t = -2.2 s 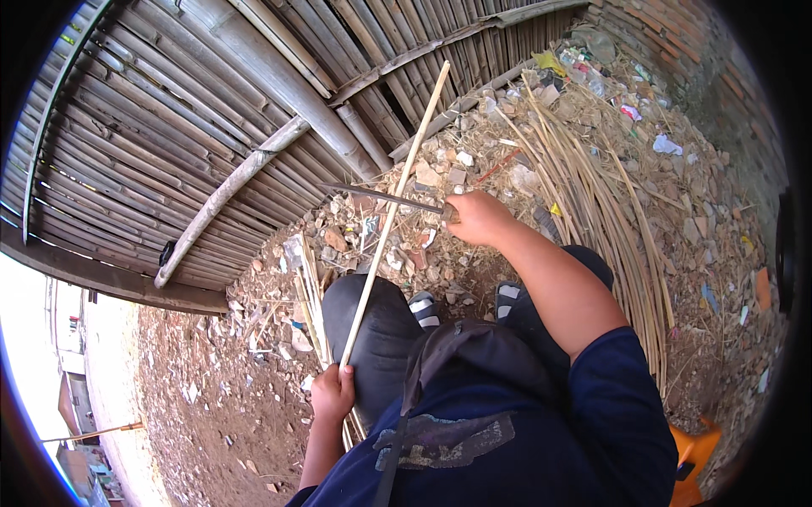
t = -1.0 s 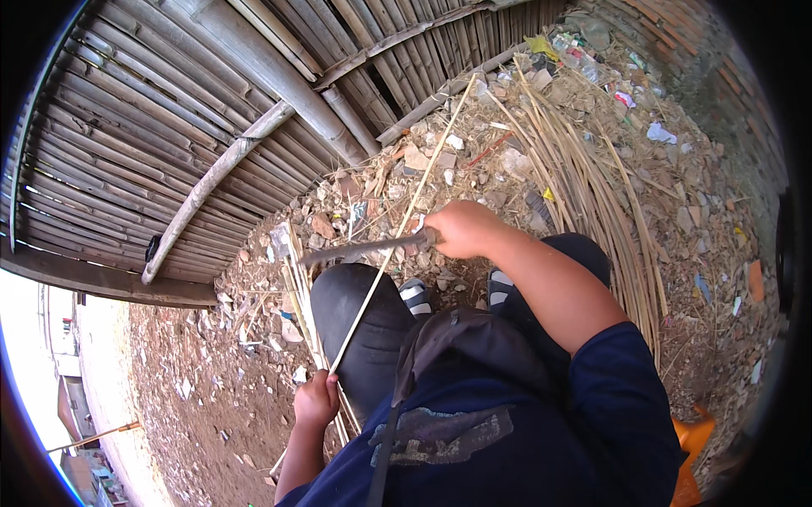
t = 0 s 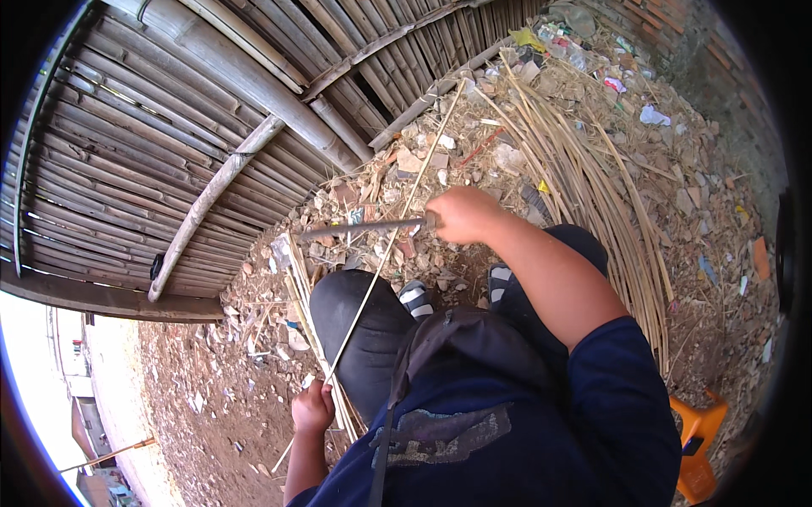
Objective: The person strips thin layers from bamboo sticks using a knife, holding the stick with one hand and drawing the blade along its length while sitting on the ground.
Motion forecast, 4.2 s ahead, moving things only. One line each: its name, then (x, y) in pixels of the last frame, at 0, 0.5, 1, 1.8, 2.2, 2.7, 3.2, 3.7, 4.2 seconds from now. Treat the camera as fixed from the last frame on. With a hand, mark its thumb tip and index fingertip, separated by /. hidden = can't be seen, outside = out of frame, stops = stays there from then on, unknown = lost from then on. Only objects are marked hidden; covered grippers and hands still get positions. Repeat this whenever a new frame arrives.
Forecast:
long-bladed knife: (377, 226) (387, 214) (394, 185) (397, 181) (400, 180) (378, 218) (414, 136) (447, 116) (460, 108)
thin bamboo strip: (377, 274) (367, 279) (365, 286) (363, 288) (364, 287) (363, 288) (362, 280) (375, 280) (373, 286)
right hand: (447, 228)/(440, 221) (448, 228)/(443, 220) (453, 208)/(448, 202) (453, 207)/(449, 198) (455, 209)/(451, 202) (449, 221)/(444, 213) (434, 193)/(438, 190) (436, 168)/(437, 168) (446, 162)/(441, 157)

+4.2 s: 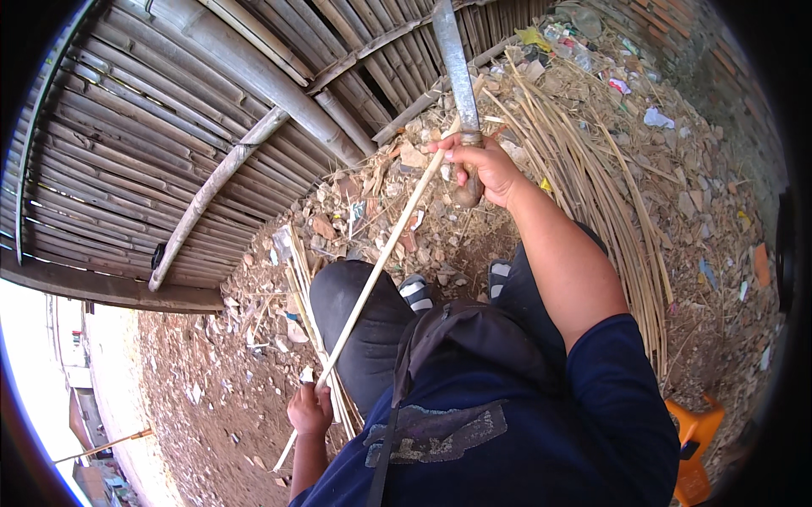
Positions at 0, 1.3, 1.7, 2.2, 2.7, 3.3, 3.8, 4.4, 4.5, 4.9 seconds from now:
long-bladed knife: (464, 101) (396, 186) (396, 182) (413, 176) (389, 190) (376, 222) (395, 193) (379, 204) (371, 237) (383, 199)
thin bamboo strip: (373, 276) (372, 285) (367, 287) (369, 306) (373, 294) (368, 294) (368, 296) (366, 289) stops
left hand: (327, 388)/(314, 388) (339, 366)/(335, 377) (336, 364)/(332, 375) (342, 368)/(333, 379) (343, 366)/(335, 377) (343, 361)/(336, 372) stops
right hand: (449, 155)/(445, 150) (446, 204)/(447, 194) (453, 207)/(449, 200) (466, 199)/(459, 193) (447, 214)/(447, 203) (440, 225)/(436, 214) (447, 210)/(445, 202) (435, 221)/(429, 210) (434, 221)/(429, 212) (440, 214)/(440, 203)

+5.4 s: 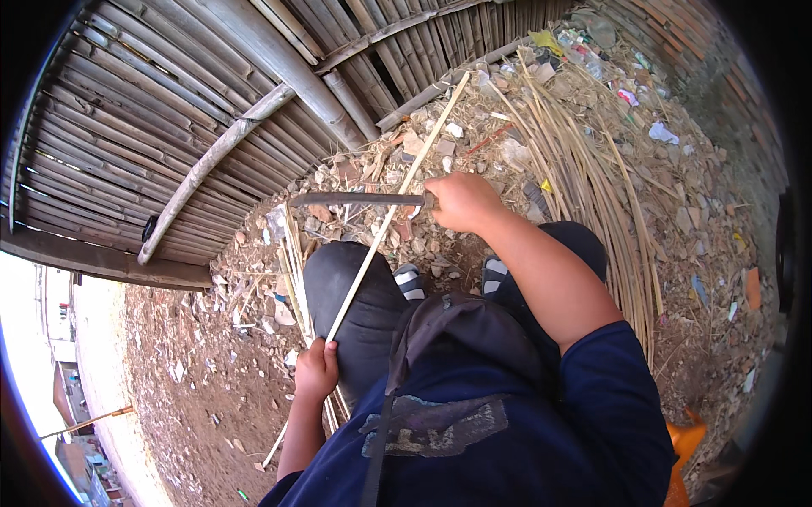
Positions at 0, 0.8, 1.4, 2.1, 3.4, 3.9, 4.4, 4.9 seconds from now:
long-bladed knife: (374, 199) (396, 167) (413, 147) (387, 178) (415, 149) (410, 162) (374, 208) (402, 187)
thin bamboo strip: (363, 267) (362, 271) (362, 274) (360, 268) (354, 278) (354, 279) (352, 289) (355, 286)
right hand: (445, 204)/(442, 194) (450, 195)/(452, 185) (458, 186)/(457, 175) (445, 201)/(443, 190) (463, 190)/(461, 177) (456, 199)/(454, 189) (446, 217)/(442, 210) (454, 208)/(451, 201)

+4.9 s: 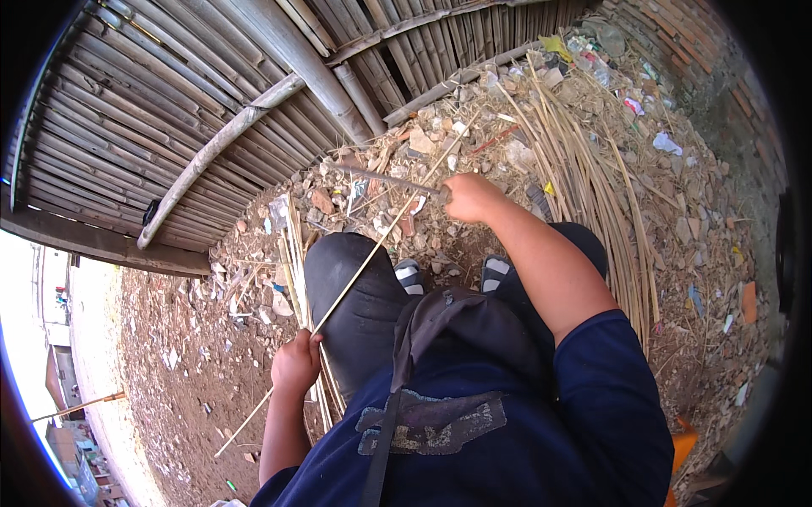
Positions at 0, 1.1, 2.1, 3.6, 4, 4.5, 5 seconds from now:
long-bladed knife: (403, 183) (377, 203) (410, 158) (389, 180) (387, 184) (412, 158) (390, 176)
right hand: (455, 205)/(452, 198) (442, 215)/(439, 205) (451, 196)/(454, 183) (445, 205)/(448, 200) (442, 213)/(444, 206) (448, 191)/(453, 183) (441, 204)/(444, 196)

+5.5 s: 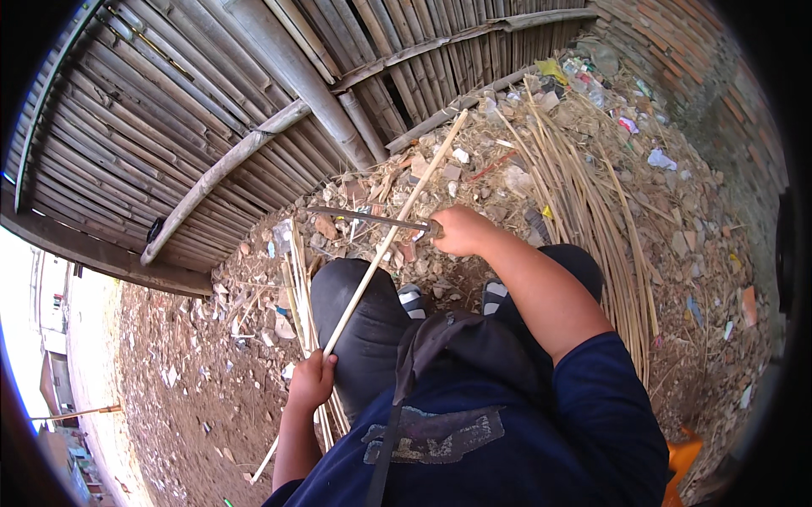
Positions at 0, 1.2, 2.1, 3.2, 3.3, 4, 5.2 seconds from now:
long-bladed knife: (383, 221) (395, 205) (471, 154) (646, 229) (646, 236) (597, 304) hidden
thin bamboo strip: (359, 292) (355, 292) (298, 309) (320, 334) (318, 333) hidden hidden
left hand: (333, 357)/(323, 367) (333, 355)/(322, 365) (314, 383)/(317, 392) (353, 400)/(321, 393) (351, 401)/(321, 394) (325, 393)/(306, 391) (290, 332)/(290, 327)
right hand: (436, 241)/(437, 232) (441, 236)/(442, 227) (480, 199)/(487, 194) (629, 287)/(637, 297) (626, 293)/(633, 302) (593, 343)/(601, 345) (607, 347)/(614, 342)

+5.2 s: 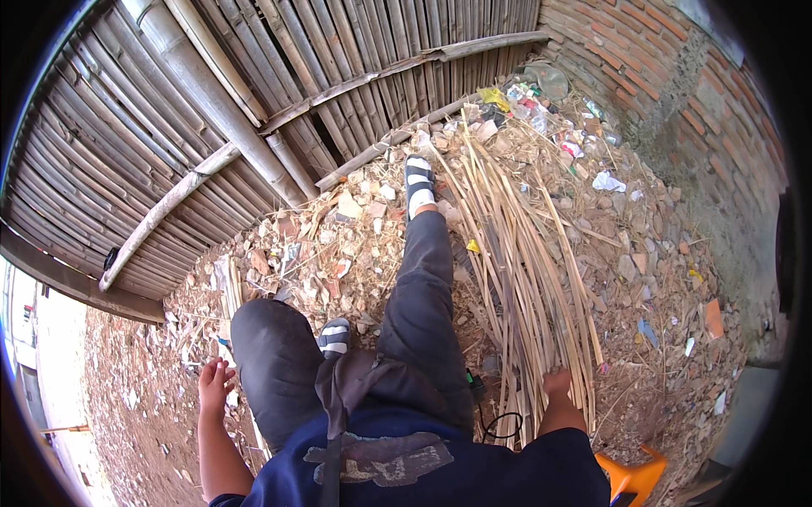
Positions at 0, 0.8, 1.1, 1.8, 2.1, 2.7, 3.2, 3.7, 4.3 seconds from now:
long-bladed knife: hidden hidden hidden (561, 344) (605, 365) (663, 372) (456, 315) (373, 236) (292, 284)
thin bamboo strip: hidden hidden hidden hidden (600, 361) (645, 354) (341, 313) (310, 284) (289, 285)
left hand: (220, 365)/(222, 360) (270, 442)/(270, 443) (270, 424)/(271, 423) (267, 401)/(271, 403) (252, 379)/(256, 378) (217, 317)/(219, 312) (246, 343)/(217, 305) (240, 373)/(233, 373) (251, 387)/(250, 400)
right hand: (546, 376)/(555, 369) (546, 373)/(555, 369) (548, 377)/(559, 371) (561, 385)/(574, 379) (607, 410)/(618, 401) (658, 429)/(671, 420) (512, 374)/(527, 350) (430, 301)/(443, 272) (335, 308)/(340, 289)

